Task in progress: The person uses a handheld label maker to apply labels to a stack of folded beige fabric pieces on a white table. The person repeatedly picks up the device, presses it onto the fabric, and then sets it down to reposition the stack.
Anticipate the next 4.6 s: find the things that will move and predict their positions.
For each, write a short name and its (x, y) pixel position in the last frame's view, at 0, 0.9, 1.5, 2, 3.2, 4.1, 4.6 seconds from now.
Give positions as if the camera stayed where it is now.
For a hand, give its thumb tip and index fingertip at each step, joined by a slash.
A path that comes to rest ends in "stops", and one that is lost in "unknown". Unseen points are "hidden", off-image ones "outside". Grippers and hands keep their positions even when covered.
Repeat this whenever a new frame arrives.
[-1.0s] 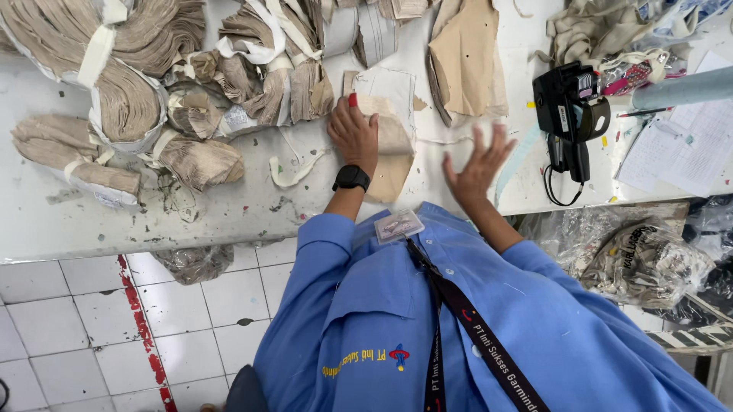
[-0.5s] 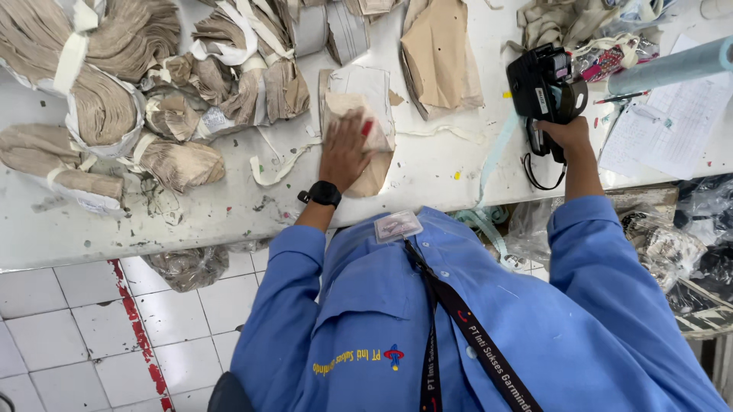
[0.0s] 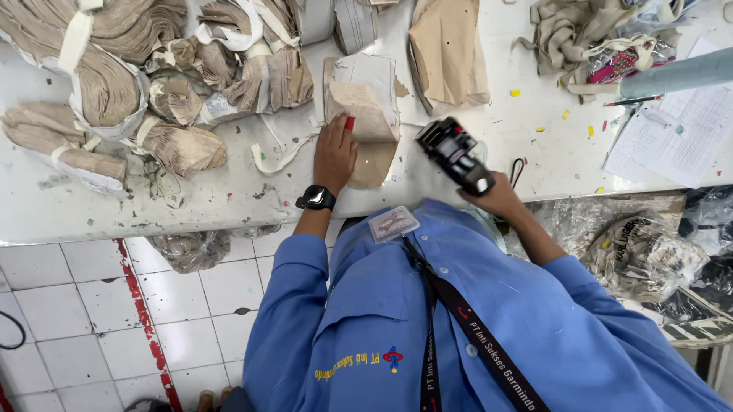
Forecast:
black handheld label maker: (456, 157) (455, 150) (454, 152) (459, 153) (415, 164) (413, 162) (410, 157)
left hand: (356, 140)/(351, 126) (355, 154)/(352, 133) (354, 156)/(351, 137) (359, 149)/(365, 115) (365, 134)/(359, 133) (361, 134)/(357, 133) (359, 131)/(348, 132)
right hand: (458, 194)/(464, 177) (457, 179)/(473, 179) (454, 179)/(473, 180) (451, 188)/(472, 182) (438, 188)/(440, 171) (431, 182)/(438, 169) (433, 180)/(437, 167)

